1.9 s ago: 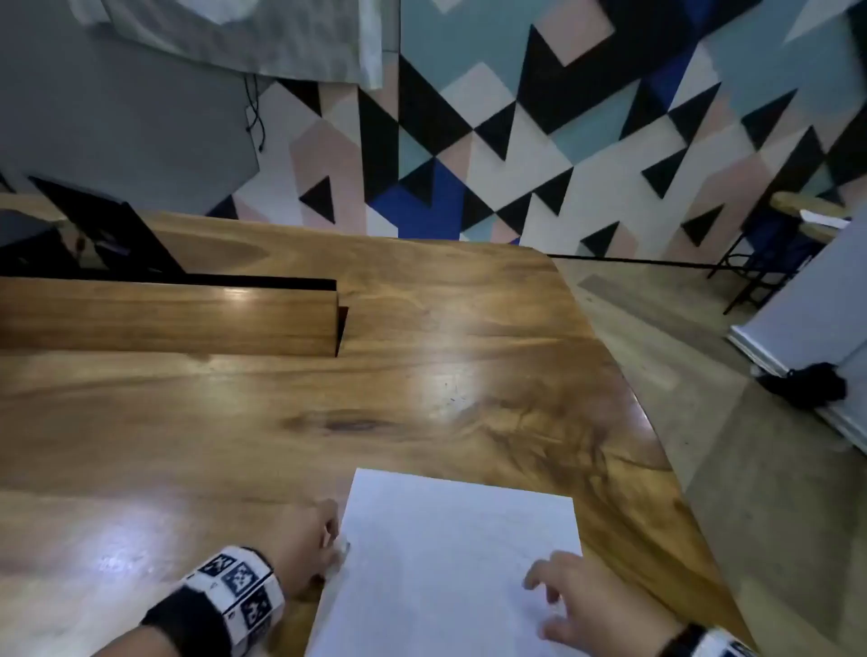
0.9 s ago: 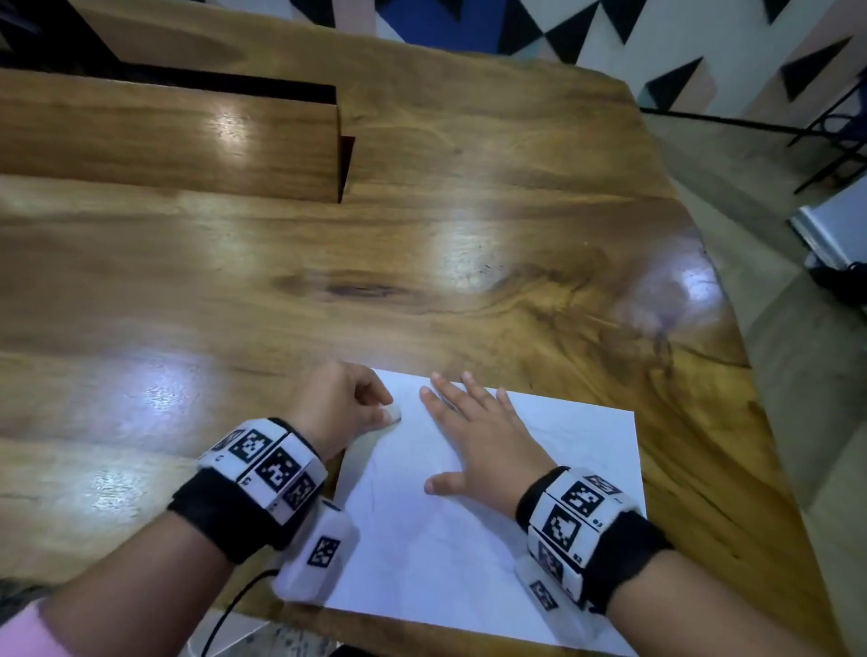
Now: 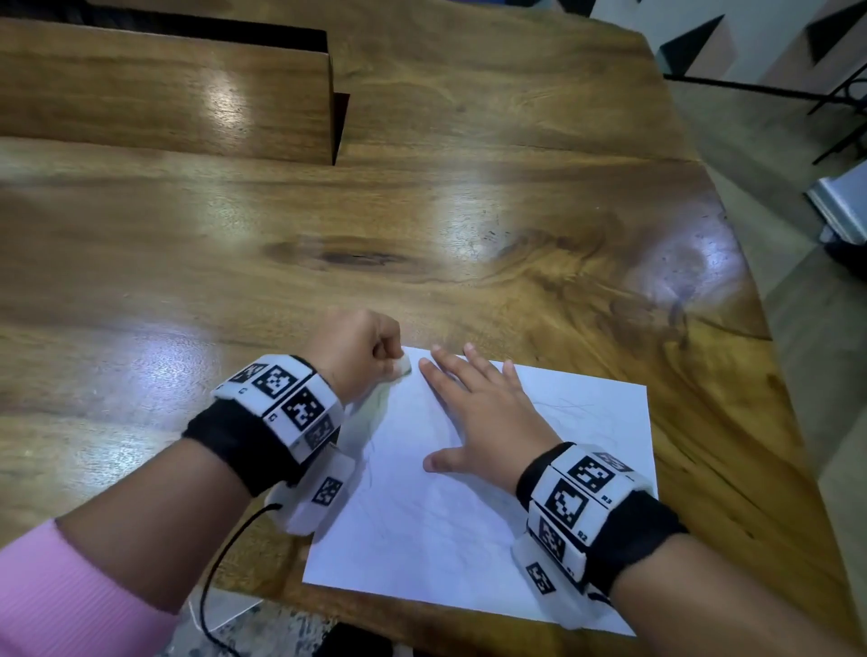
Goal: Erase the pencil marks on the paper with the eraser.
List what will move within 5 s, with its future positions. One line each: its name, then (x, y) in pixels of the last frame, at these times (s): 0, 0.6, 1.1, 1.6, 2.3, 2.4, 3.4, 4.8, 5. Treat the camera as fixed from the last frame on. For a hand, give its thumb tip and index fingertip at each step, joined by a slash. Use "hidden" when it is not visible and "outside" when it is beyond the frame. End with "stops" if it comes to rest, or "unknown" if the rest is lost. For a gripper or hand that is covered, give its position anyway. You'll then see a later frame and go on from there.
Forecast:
small white eraser: (401, 366) (392, 362) (379, 413) (389, 369) (388, 363) (381, 385) (378, 411) (388, 425) (385, 431)
left hand: (408, 367)/(399, 366) (399, 358)/(386, 357) (390, 409)/(382, 405) (393, 367)/(387, 358) (394, 361)/(388, 357) (390, 385)/(379, 385) (389, 409)/(374, 411) (397, 419)/(389, 420) (394, 426)/(383, 426)
right hand: (417, 457)/(422, 348) (412, 467)/(413, 353) (410, 468)/(414, 354) (409, 470)/(413, 351) (406, 473)/(412, 349) (406, 473)/(412, 349) (407, 486)/(413, 353) (408, 483)/(413, 351) (422, 478)/(423, 351)

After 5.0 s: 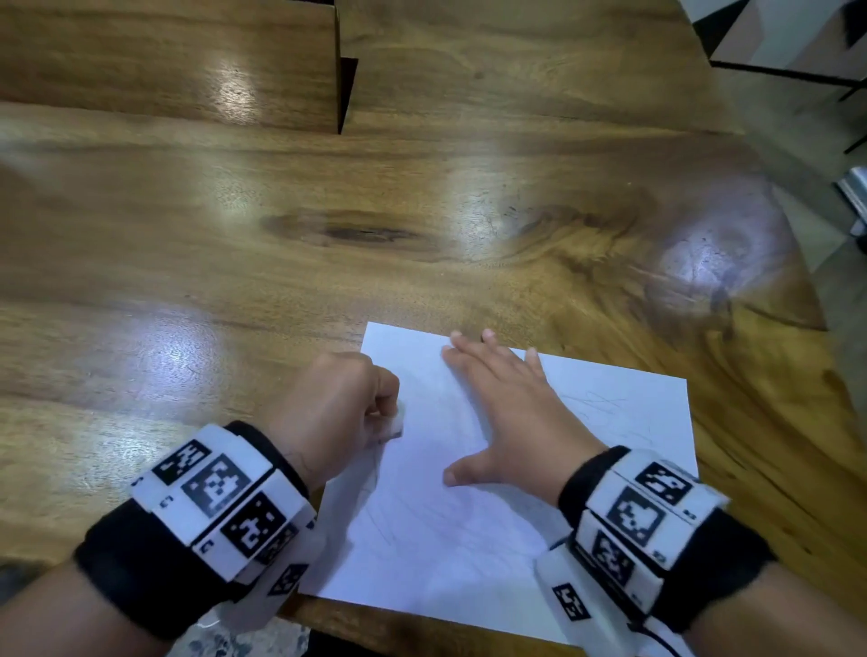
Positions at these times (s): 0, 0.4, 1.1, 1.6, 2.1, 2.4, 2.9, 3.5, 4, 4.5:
small white eraser: (393, 424) (423, 345) (421, 376) (432, 348) (428, 372) (423, 382) (431, 400) (432, 387) (428, 374) (418, 398)
left hand: (403, 419)/(390, 418) (436, 342)/(427, 332) (429, 377)/(423, 369) (432, 350)/(430, 347) (423, 362)/(425, 364) (410, 369)/(423, 373) (443, 402)/(433, 392) (437, 389)/(428, 383) (429, 373)/(423, 366) (415, 397)/(412, 398)
right hand: (433, 477)/(436, 335) (451, 478)/(440, 340) (449, 480)/(441, 340) (449, 484)/(442, 340) (448, 483)/(443, 339) (475, 476)/(457, 345) stops

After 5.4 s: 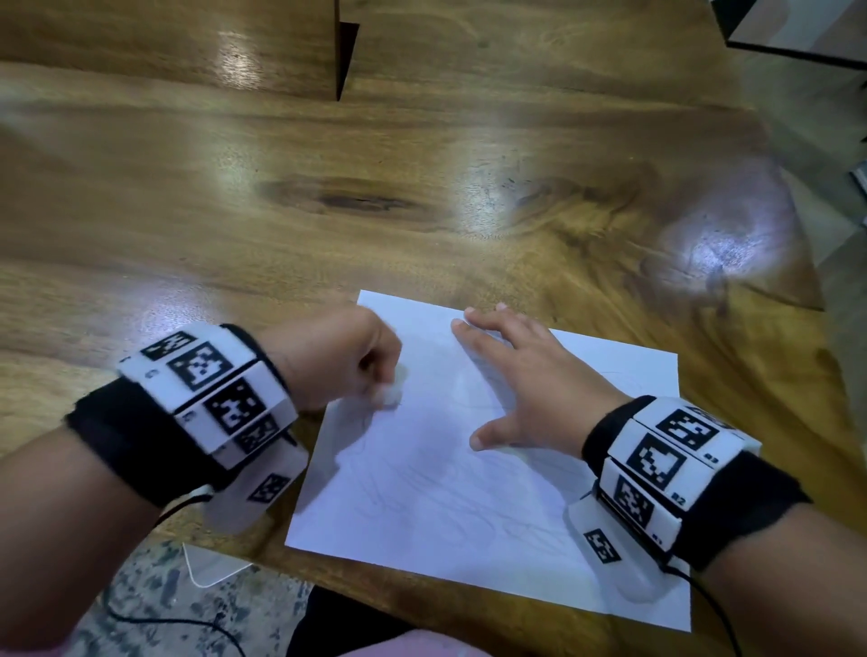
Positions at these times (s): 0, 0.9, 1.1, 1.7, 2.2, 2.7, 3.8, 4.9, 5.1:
small white eraser: (389, 393) (431, 339) (408, 417) (441, 317) (449, 350) (451, 340) (455, 359) (431, 402) (448, 360)
left hand: (387, 386)/(389, 384) (435, 336)/(429, 337) (407, 422)/(405, 417) (445, 321)/(436, 318) (451, 347)/(448, 344) (454, 341)/(446, 338) (459, 355)/(451, 351) (440, 404)/(424, 396) (456, 363)/(447, 351)
right hand: (461, 441)/(447, 311) (459, 442)/(448, 311) (461, 440)/(449, 311) (460, 445)/(453, 331) (461, 442)/(454, 329) (460, 445)/(454, 328) (464, 445)/(469, 319) stops

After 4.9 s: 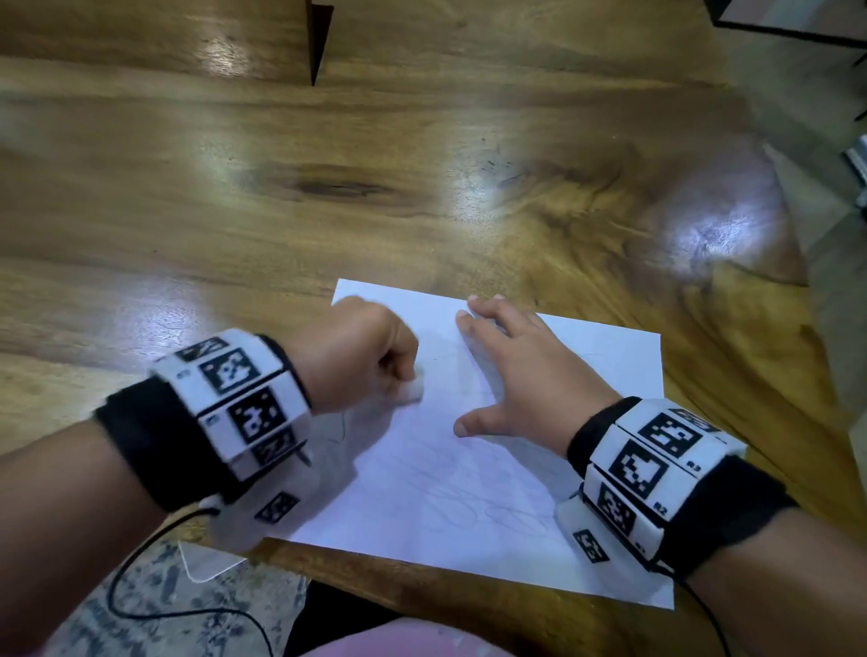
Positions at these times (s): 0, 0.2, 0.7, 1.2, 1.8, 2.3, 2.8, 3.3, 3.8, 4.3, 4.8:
small white eraser: (410, 389) (428, 346) (423, 333) (399, 417) (433, 350) (428, 418) (428, 381) (422, 377) (399, 418) (391, 425) (347, 371)
left hand: (420, 390)/(404, 383) (435, 349)/(426, 337) (430, 337)/(417, 330) (407, 416)/(393, 407) (437, 345)/(427, 342) (439, 414)/(426, 411) (425, 374)/(423, 373) (422, 375)/(413, 376) (396, 417)/(397, 412) (390, 420)/(392, 412) (357, 368)/(349, 361)
right hand: (446, 430)/(449, 306) (446, 431)/(448, 307) (445, 434)/(449, 307) (445, 433)/(452, 304) (446, 433)/(450, 306) (447, 432)/(450, 305) (445, 434)/(450, 308) (444, 432)/(449, 309) (447, 432)/(452, 305) (446, 432)/(424, 316) (396, 460)/(365, 352)

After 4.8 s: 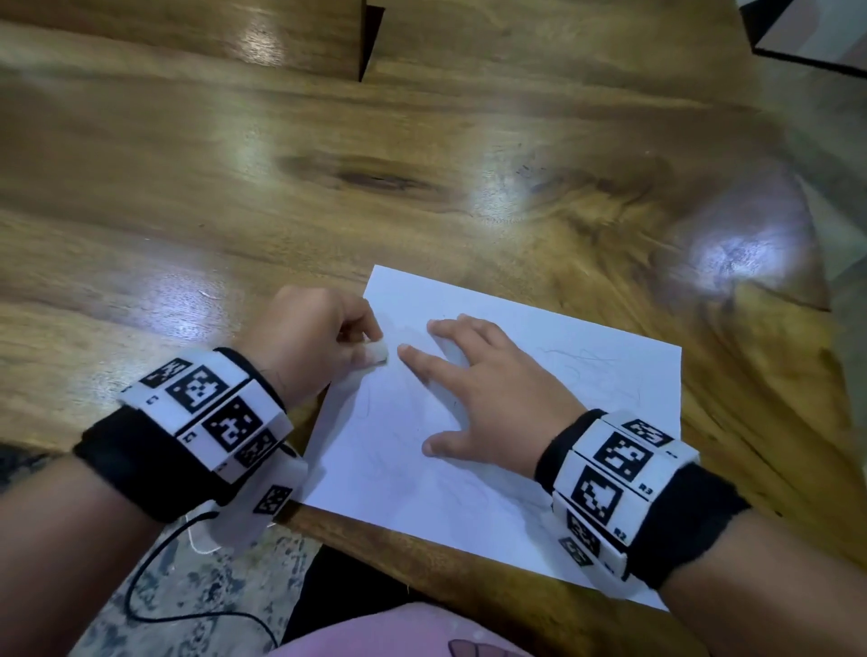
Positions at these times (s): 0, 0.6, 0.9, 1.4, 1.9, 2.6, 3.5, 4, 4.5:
small white eraser: (375, 352) (363, 415) (366, 379) (365, 405) (366, 372) (350, 420) (349, 407) (355, 473) (380, 411)
left hand: (385, 350)/(378, 343) (375, 420)/(356, 415) (371, 378)/(357, 379) (376, 402)/(361, 403) (377, 369)/(354, 377) (360, 417)/(333, 420) (353, 409)/(334, 414) (358, 477)/(335, 471) (390, 424)/(368, 421)
right hand: (415, 441)/(394, 336) (415, 446)/(395, 336) (411, 453)/(394, 335) (413, 452)/(392, 335) (413, 452)/(392, 335) (423, 465)/(392, 336) (434, 473)/(394, 337) stops

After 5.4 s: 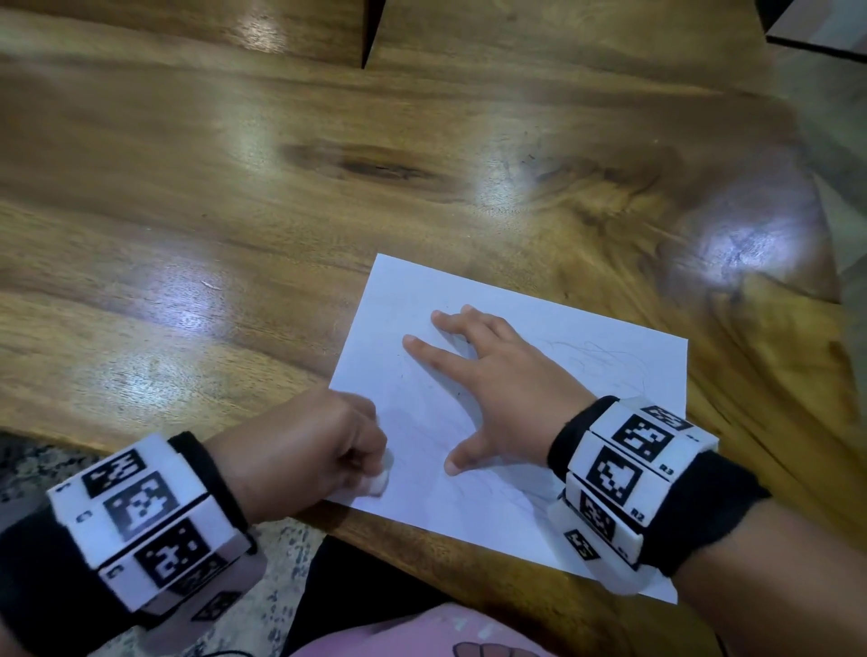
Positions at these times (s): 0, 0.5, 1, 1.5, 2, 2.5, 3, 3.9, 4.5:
small white eraser: (378, 478) (370, 435) (383, 423) (398, 408) (409, 367) (421, 384) (392, 488) (416, 439) (402, 492)
left hand: (378, 483)/(367, 479) (376, 443)/(355, 445) (393, 430)/(366, 435) (412, 403)/(392, 404) (419, 365)/(404, 362) (430, 382)/(412, 387) (382, 492)/(374, 495) (425, 443)/(406, 448) (392, 488)/(396, 493)
right hand: (436, 465)/(398, 328) (437, 463)/(398, 327) (436, 464)/(396, 327) (438, 466)/(405, 320) (437, 467)/(415, 314) stops

